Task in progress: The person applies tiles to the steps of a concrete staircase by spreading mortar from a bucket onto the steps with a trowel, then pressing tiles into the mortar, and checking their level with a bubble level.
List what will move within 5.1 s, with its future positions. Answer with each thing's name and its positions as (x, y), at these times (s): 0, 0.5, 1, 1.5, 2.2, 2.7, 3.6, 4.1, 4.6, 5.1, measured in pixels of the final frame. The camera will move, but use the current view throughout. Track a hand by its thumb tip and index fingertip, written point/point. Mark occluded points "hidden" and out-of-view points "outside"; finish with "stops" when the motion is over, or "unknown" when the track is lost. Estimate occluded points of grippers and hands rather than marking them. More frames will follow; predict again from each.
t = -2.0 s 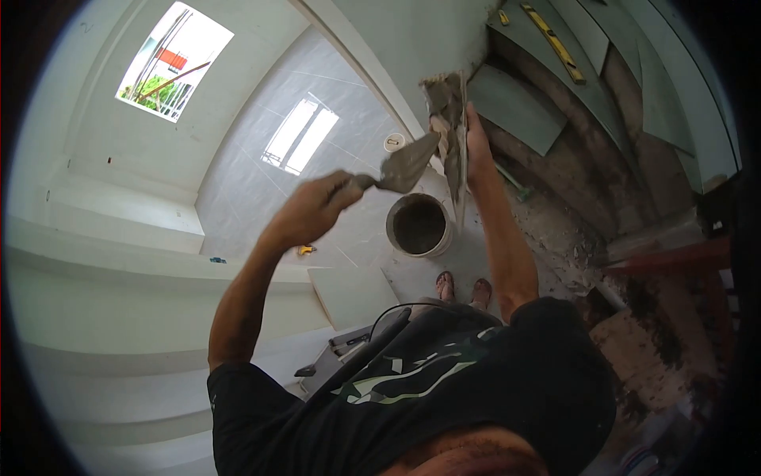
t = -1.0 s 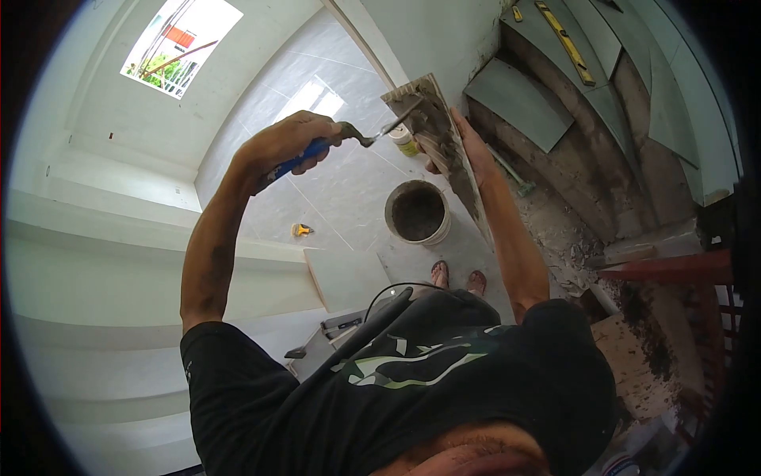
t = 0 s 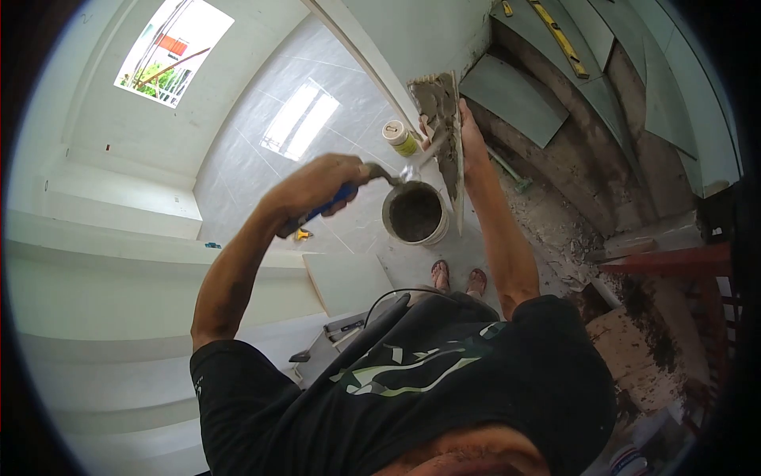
blue-handled trowel: (377, 171) (354, 107) (349, 113) (376, 122) (402, 173) (395, 148) (396, 196) (382, 114) (381, 109) (414, 209)
triangular gray tile piece: (442, 129) (446, 133) (454, 136) (453, 129) (466, 112) (454, 128) (475, 106) (445, 140) (457, 125) (499, 145)
left hand: (365, 168)/(359, 190) (344, 102)/(330, 125) (336, 109)/(324, 128) (365, 117)/(371, 140) (392, 164)/(385, 190) (386, 136)/(374, 160) (377, 208)/(370, 203) (371, 129)/(363, 123) (369, 114)/(364, 120) (412, 216)/(410, 219)
right hand: (463, 99)/(430, 103) (459, 104)/(431, 113) (469, 105)/(435, 117) (479, 108)/(442, 114) (488, 89)/(456, 89) (465, 91)/(436, 107) (499, 77)/(462, 76) (459, 108)/(433, 118) (478, 105)/(450, 107) (512, 134)/(495, 139)

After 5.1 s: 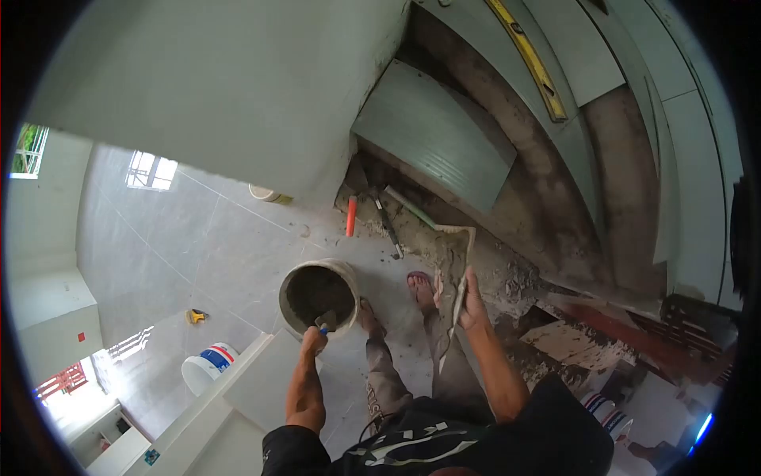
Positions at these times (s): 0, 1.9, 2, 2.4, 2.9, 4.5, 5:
triangular gray tile piece: (452, 281) hidden (619, 432) (571, 450) (544, 453) hidden hidden
yellow bubble level: (531, 57) (531, 57) (531, 57) (531, 57) (531, 57) hidden (450, 20)

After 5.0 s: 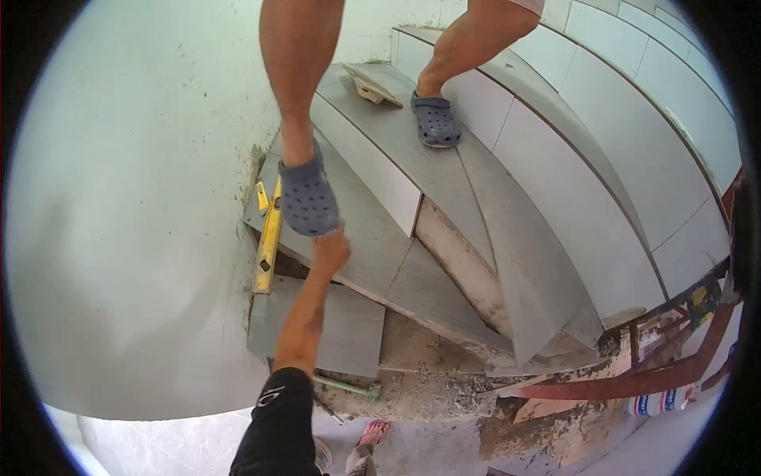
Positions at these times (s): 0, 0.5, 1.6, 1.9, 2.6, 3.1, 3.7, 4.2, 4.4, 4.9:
triangular gray tile piece: hidden hidden outside outside outside outside outside (292, 383) (288, 341) (282, 276)
yellow bubble level: (270, 236) (270, 236) (270, 236) (270, 236) (270, 236) (270, 236) (270, 236) (270, 236) (276, 222) (305, 210)

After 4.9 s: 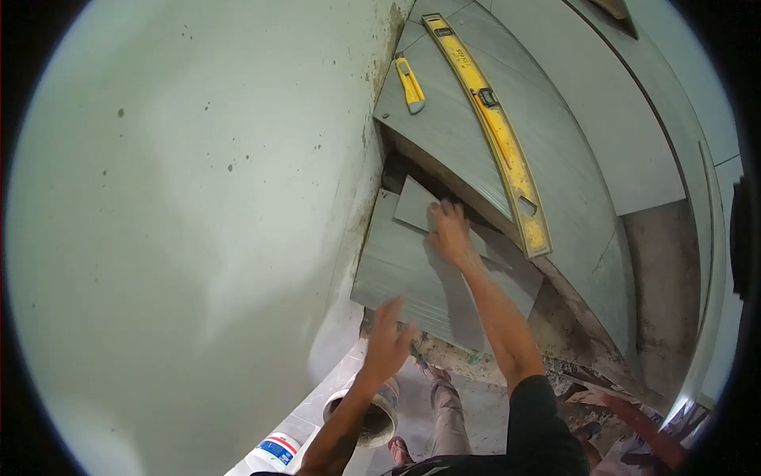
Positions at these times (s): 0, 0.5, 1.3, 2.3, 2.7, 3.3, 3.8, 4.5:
triangular gray tile piece: (432, 215) (415, 186) (412, 182) (413, 182) (414, 184) (413, 185) (418, 188) (425, 189)
left hand: (415, 325)/(405, 298) (380, 391)/(369, 369) (382, 403)/(372, 381) (384, 394)/(372, 371) (390, 393)/(378, 370) (389, 390)/(377, 368) (403, 216)/(406, 189) (395, 341)/(404, 319)
right hand: (436, 233)/(435, 207) (425, 203)/(418, 181) (423, 202)/(415, 178) (422, 197)/(417, 184) (419, 199)/(419, 184) (417, 196)/(420, 181) (420, 212)/(422, 193) (437, 336)/(437, 325)

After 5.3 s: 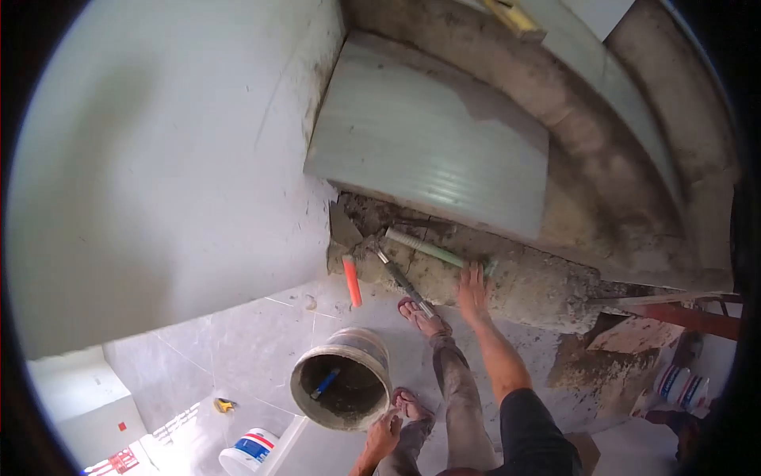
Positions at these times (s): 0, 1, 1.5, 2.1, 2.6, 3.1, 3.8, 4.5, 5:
green-handled hammer: (433, 250) (350, 123) (381, 97) (372, 116) (365, 127) (363, 113) (368, 126) (371, 112) (360, 124)
left hand: (402, 420)/(400, 411) (366, 159)/(369, 115) (370, 126)/(377, 95) (368, 143)/(373, 113) (358, 146)/(369, 129) (366, 141)/(374, 115) (364, 155)/(375, 132) (371, 141)/(379, 115) (360, 148)/(373, 126)
right hand: (463, 284)/(470, 268) (399, 86)/(400, 64) (372, 76)/(388, 53) (371, 73)/(387, 49) (373, 81)/(392, 53) (375, 86)/(399, 54) (375, 87)/(399, 54) (376, 90)/(399, 57) (396, 98)/(424, 64)

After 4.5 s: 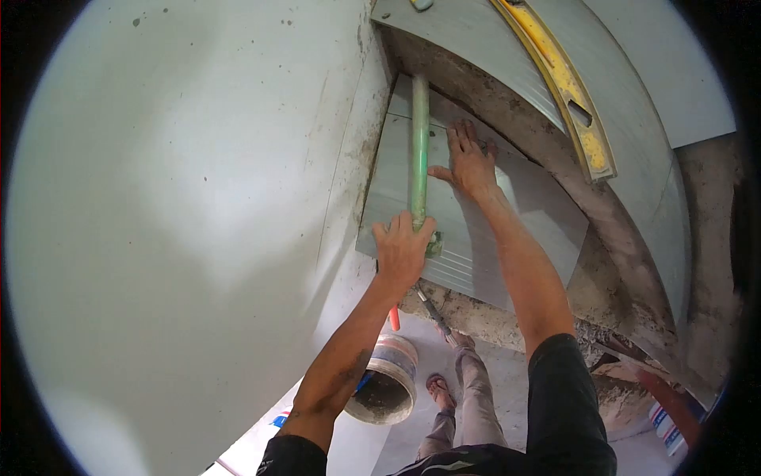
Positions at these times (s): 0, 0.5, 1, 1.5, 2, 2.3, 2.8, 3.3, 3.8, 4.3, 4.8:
green-handled hammer: (420, 169) (415, 179) (423, 169) (440, 187) (440, 184) (437, 182) (429, 163) (385, 191) (408, 167) (411, 155) (411, 155)
left hand: (419, 245)/(430, 225) (409, 251)/(423, 233) (427, 255)/(437, 236) (432, 263)/(445, 246) (425, 260)/(441, 243) (426, 251)/(440, 242) (422, 232)/(436, 218) (394, 280)/(400, 254) (403, 252)/(415, 224) (406, 239)/(418, 211) (407, 231)/(420, 210)
right hand: (427, 173)/(453, 127) (447, 186)/(480, 143) (445, 186)/(480, 142) (446, 187)/(481, 142) (464, 187)/(504, 145) (477, 192)/(516, 155) (474, 193)/(515, 155) (392, 141)/(409, 110) (424, 148)/(430, 118) stops

